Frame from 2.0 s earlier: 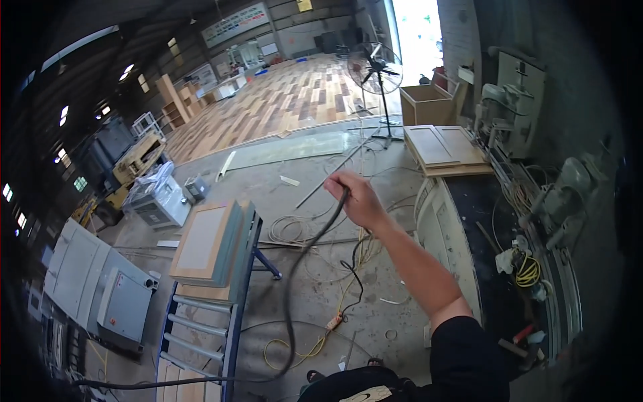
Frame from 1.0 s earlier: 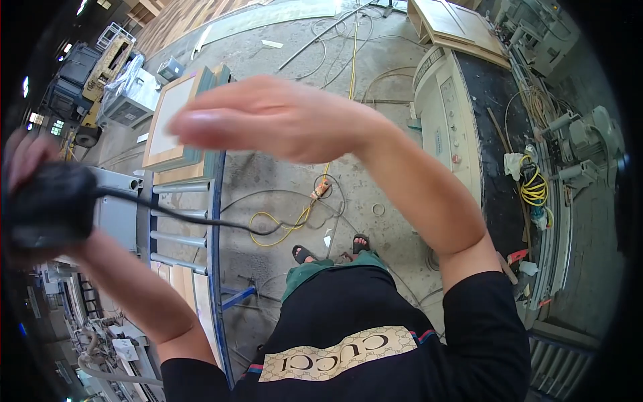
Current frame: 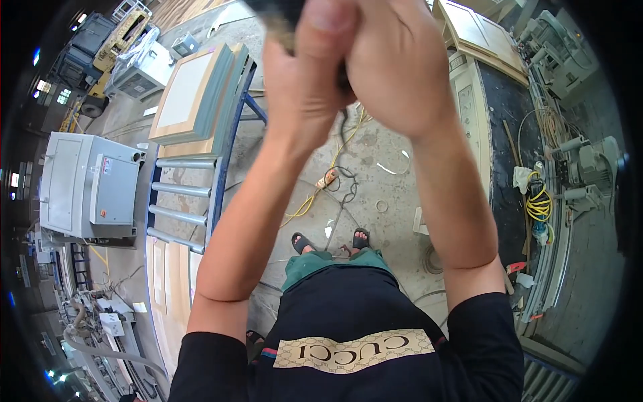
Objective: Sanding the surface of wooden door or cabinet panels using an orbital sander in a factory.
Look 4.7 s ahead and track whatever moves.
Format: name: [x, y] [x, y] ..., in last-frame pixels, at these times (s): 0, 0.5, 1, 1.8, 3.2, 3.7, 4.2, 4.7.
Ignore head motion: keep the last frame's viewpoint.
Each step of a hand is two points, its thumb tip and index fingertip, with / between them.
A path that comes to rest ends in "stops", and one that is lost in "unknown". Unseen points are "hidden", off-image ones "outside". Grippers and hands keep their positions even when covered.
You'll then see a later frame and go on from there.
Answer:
teal corded disc sander: [296, 20] [234, 15] outside outside outside [352, 22] [297, 72] [335, 8]
left hand: [259, 7]/[293, 3] [167, 45]/[292, 39] [316, 54]/[276, 36] [335, 42]/[304, 34] [348, 121]/[323, 82] [387, 184]/[375, 134] [373, 183]/[364, 145] [397, 241]/[380, 165]

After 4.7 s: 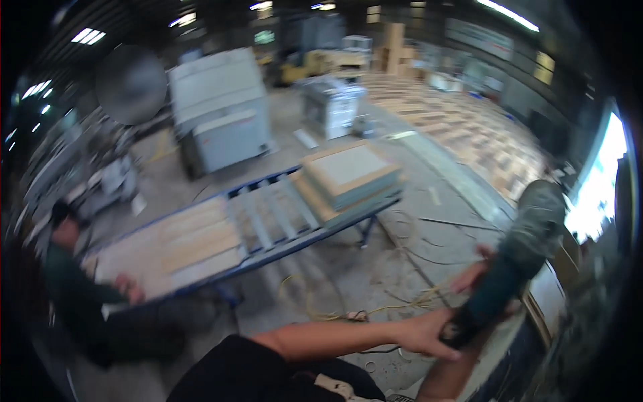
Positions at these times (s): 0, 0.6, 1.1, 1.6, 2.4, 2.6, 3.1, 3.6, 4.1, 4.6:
teal corded disc sander: [510, 263] [494, 242] [507, 260] [465, 229] [438, 237] [430, 276] [416, 312] [352, 285] [282, 259] [275, 243]
left hand: [454, 354]/[467, 322] [452, 319]/[452, 279] [470, 327]/[476, 300] [440, 298]/[445, 297] [421, 301]/[416, 265] [407, 329]/[409, 305] [398, 347]/[390, 335] [333, 321]/[338, 318] [263, 294]/[273, 294] [216, 287]/[219, 289]
right hand: [511, 308]/[490, 246] [493, 279]/[482, 228] [500, 254]/[492, 231] [490, 228]/[458, 188] [421, 250]/[432, 237] [427, 278]/[427, 265] [431, 306]/[413, 298] [379, 278]/[357, 275] [297, 243]/[285, 244] [279, 231]/[279, 238]

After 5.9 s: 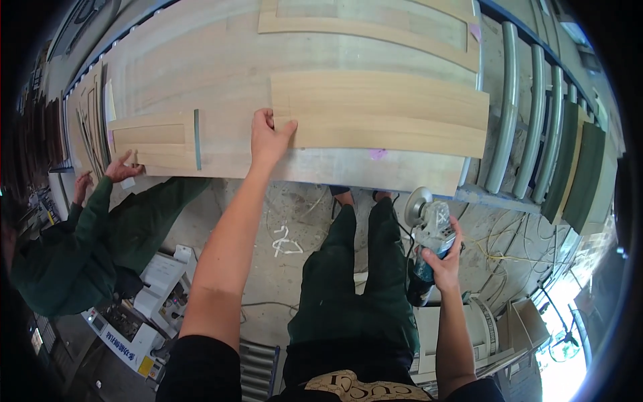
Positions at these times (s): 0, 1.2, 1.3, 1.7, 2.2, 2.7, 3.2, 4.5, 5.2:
teal corded disc sander: [429, 246] [425, 255] [425, 258] [430, 263] [432, 259] [438, 257] [432, 266] [329, 210] [397, 199]
long solid wooden panel: [382, 111] [385, 112] [382, 111] [407, 119] [404, 118] [402, 119] [392, 119] stops
left hand: [292, 123]/[272, 114] [313, 151]/[342, 97] [310, 151]/[343, 96] [332, 153]/[358, 93] [328, 146]/[353, 93] [344, 166]/[359, 112] [306, 136]/[283, 97] [304, 135]/[292, 101] [303, 135]/[293, 102]
right hand: [423, 251]/[449, 217] [414, 265]/[443, 231] [413, 268]/[443, 235] [423, 266]/[447, 241] [431, 261]/[451, 237] [432, 265]/[455, 240] [423, 271]/[452, 244] [320, 228]/[341, 187] [375, 206]/[411, 177]

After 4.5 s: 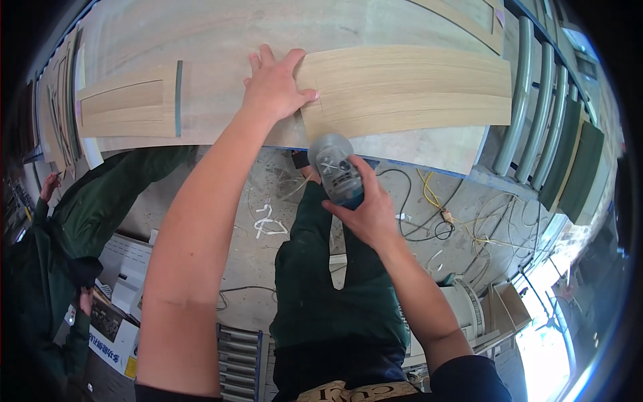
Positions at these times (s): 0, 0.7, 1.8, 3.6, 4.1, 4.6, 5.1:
teal corded disc sander: [342, 184] [420, 173] [438, 172] [491, 155] [488, 157] [507, 157] [509, 156]
left hand: [311, 94]/[300, 54] [310, 94]/[300, 55] [307, 97]/[296, 54] [286, 98]/[278, 56] stops
right hand: [330, 205]/[357, 157] [396, 180]/[434, 151] [414, 173]/[451, 149] [474, 166]/[498, 141] [478, 167]/[499, 143] [495, 162]/[516, 146] [497, 162]/[516, 144]

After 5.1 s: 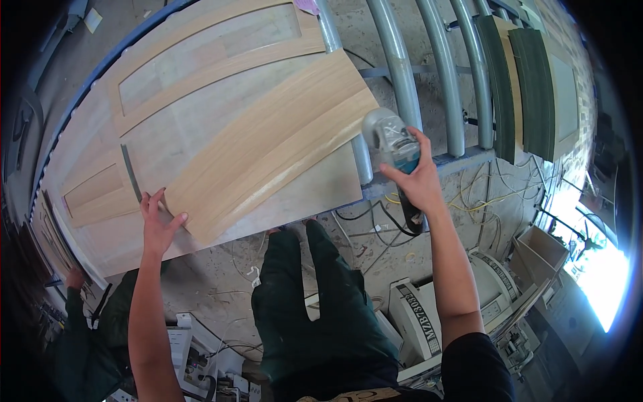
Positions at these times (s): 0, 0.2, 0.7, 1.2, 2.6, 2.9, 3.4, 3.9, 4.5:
teal corded disc sander: [399, 154] [366, 173] [384, 162] [257, 241] [380, 269] [395, 268] [407, 285] [391, 289] [360, 276]
long solid wooden panel: [272, 144] [272, 144] [270, 146] [267, 149] [267, 139] [273, 142] [265, 176] [233, 169] [252, 181]
right hand: [381, 171]/[406, 132] [356, 193]/[379, 147] [369, 181]/[393, 140] [266, 261]/[264, 219] [363, 283]/[395, 252] [378, 280]/[410, 252] [394, 292]/[426, 267] [378, 298]/[411, 273] [351, 296]/[372, 259]

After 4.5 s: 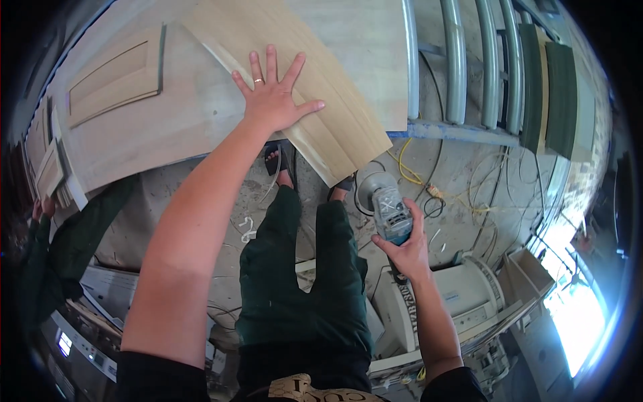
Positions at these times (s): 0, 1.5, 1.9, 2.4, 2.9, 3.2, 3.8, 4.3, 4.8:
teal corded disc sander: [392, 216] [358, 200] [405, 177] [363, 198] [382, 190] [377, 189] [410, 226] [400, 254] [382, 248]
long solid wooden panel: [296, 85] hidden hidden hidden hidden hidden [292, 75] [276, 94] [329, 85]
right hand: [377, 239]/[408, 199] [360, 225]/[368, 182] [393, 195]/[416, 155] [363, 225]/[372, 182] [378, 211]/[400, 172] [371, 217]/[385, 174] [397, 245]/[424, 212] [385, 265]/[414, 237] [367, 259]/[397, 236]

